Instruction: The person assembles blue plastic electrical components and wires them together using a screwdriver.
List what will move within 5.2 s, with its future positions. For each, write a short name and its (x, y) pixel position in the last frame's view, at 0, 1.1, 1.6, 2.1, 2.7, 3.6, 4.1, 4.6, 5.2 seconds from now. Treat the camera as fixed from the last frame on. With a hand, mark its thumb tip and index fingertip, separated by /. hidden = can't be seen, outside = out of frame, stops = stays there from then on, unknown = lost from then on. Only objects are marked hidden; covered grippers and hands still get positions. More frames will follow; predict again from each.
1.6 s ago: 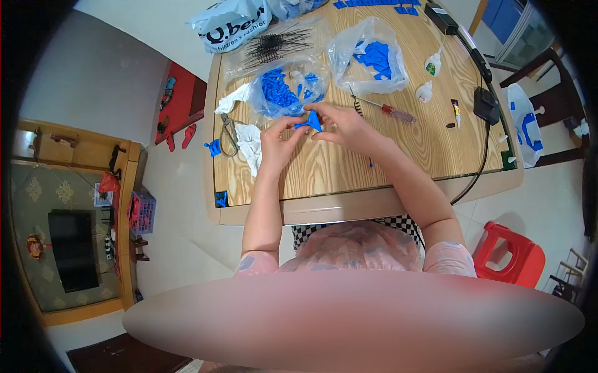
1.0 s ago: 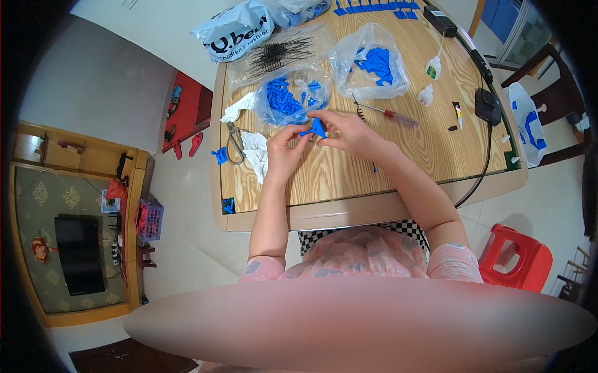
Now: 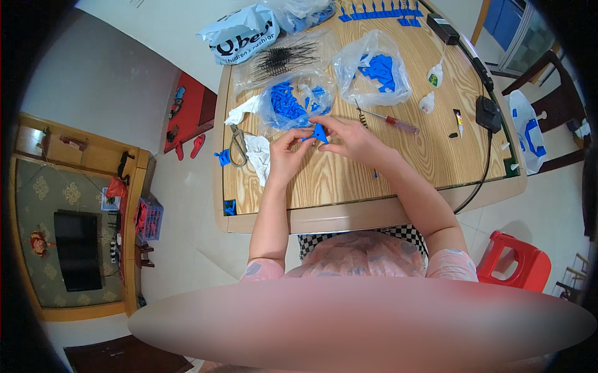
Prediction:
blue plastic base assembly: (319, 134) (314, 131) (313, 131) (312, 131) (310, 130) (301, 127) (303, 127) (308, 128) (311, 126)
left hand: (312, 139)/(310, 132) (306, 137)/(304, 128) (306, 137)/(304, 128) (305, 136)/(303, 128) (304, 134)/(301, 127) (295, 132)/(293, 126) (296, 131)/(294, 125) (301, 134)/(299, 128) (305, 133)/(303, 128)
right hand: (325, 149)/(315, 120) (321, 148)/(311, 114) (323, 147)/(312, 116) (321, 147)/(312, 115) (323, 145)/(314, 116) (326, 140)/(319, 119) (321, 138)/(316, 128) (325, 130)/(323, 122) (324, 137)/(323, 130)

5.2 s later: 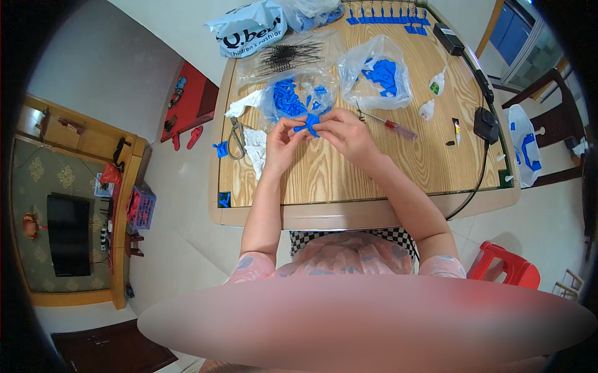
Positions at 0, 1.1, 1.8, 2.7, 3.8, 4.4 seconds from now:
blue plastic base assembly: (311, 123) (322, 130) (322, 130) (299, 109) (292, 110) (294, 108)
red-handled screwdriver: (391, 124) (391, 124) (391, 124) (394, 123) (328, 124) (325, 124)
left hand: (305, 130)/(303, 125) (303, 130)/(304, 126) (315, 135)/(315, 123) (292, 116)/(297, 111) (294, 117)/(289, 112) (290, 117)/(290, 111)
right hand: (323, 135)/(322, 128) (327, 137)/(324, 119) (325, 138)/(326, 122) (402, 126)/(405, 117) (344, 129)/(341, 117) (342, 129)/(338, 117)

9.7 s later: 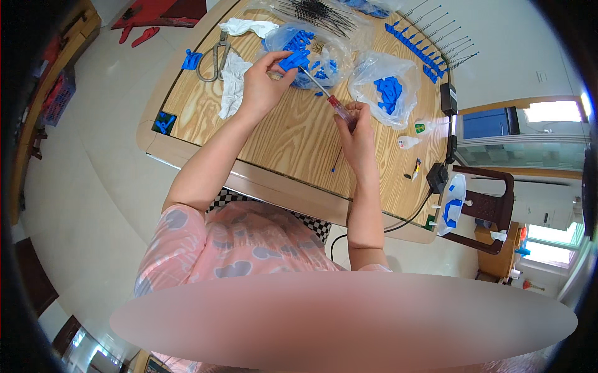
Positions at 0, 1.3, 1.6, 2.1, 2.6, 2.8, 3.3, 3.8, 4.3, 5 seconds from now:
blue plastic base assembly: (294, 61) (295, 60) (294, 60) (298, 60) (299, 95) (295, 104) (302, 115) (308, 118) stops
red-handled screwdriver: (334, 101) (332, 102) (332, 102) (334, 105) (347, 120) (375, 116) (376, 122) stops
black coiled antenna wire: (338, 156) (338, 156) (338, 156) (338, 156) (338, 156) (338, 156) (338, 156) (338, 156) (338, 156) (366, 118)
left hand: (292, 72)/(289, 55) (294, 70)/(292, 53) (293, 70)/(292, 53) (296, 72)/(298, 53) (306, 82)/(312, 68) (306, 89)/(311, 85) (298, 121)/(306, 95) (300, 129)/(310, 106) (305, 126)/(307, 110) (323, 94)/(324, 87)
right hand: (340, 116)/(348, 107) (336, 117)/(346, 104) (336, 117)/(344, 106) (337, 116)/(337, 109) (355, 124)/(348, 120) (378, 127)/(376, 124) (377, 131)/(391, 121) (308, 135)/(318, 117) (305, 137)/(315, 120) (346, 117)/(360, 108)

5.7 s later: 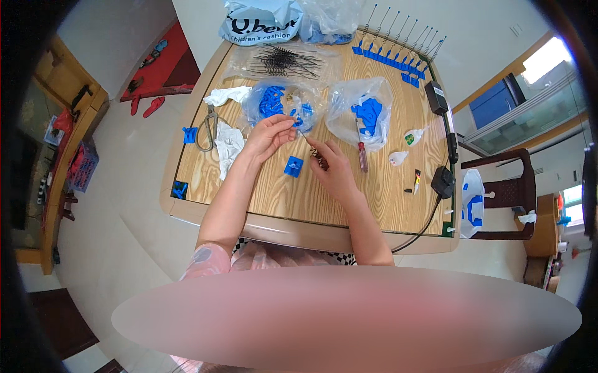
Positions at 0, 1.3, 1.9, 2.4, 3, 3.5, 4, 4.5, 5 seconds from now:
black coiled antenna wire: (320, 159) (322, 157) (349, 132) (350, 133) (346, 128) (343, 129) (342, 129) (343, 130) (338, 136)
small blue plastic sleeve: (295, 126) (299, 138) (314, 145) (314, 146) (315, 149) (317, 149) (316, 148) (319, 151) (326, 160)
left hand: (289, 121)/(292, 118) (296, 133)/(297, 134) (308, 148)/(311, 144) (308, 150)/(311, 152) (311, 153)/(310, 152) (311, 154)/(309, 152) (311, 153)/(308, 151) (306, 144)/(308, 146) (296, 168)/(300, 158)
right hand: (314, 159)/(311, 140) (324, 152)/(312, 141) (337, 137)/(331, 133) (335, 138)/(331, 133) (330, 140)/(328, 130) (330, 139)/(330, 127) (330, 139)/(329, 127) (331, 138)/(329, 129) (332, 142)/(332, 142)

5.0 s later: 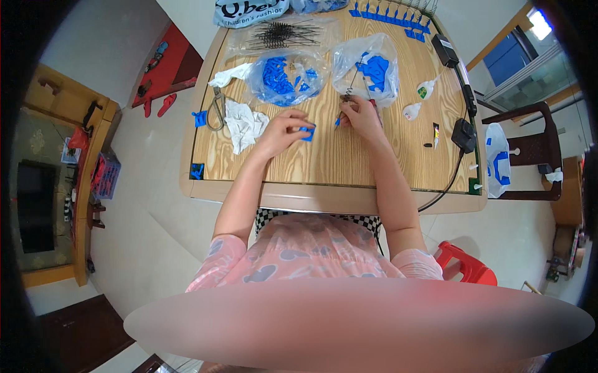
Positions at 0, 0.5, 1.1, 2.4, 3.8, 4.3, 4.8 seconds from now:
blue plastic base assembly: (306, 133) (299, 120) (293, 118) (275, 133) (252, 138) stops
black coiled antenna wire: (347, 97) (348, 97) (347, 105) (322, 104) stops
small blue plastic sleeve: (337, 122) (340, 122) (346, 131) (344, 136) stops
white glue bottle: (411, 111) (411, 111) (411, 111) (360, 65) (264, 109) stops
left hand: (308, 134)/(310, 123) (300, 111)/(305, 113) (297, 111)/(299, 113) (277, 130)/(278, 123) (257, 134)/(256, 129) stops
right hand: (342, 104)/(342, 104) (344, 105)/(345, 102) (347, 113)/(353, 106) (355, 72)/(360, 63) (275, 105)/(266, 96) stops

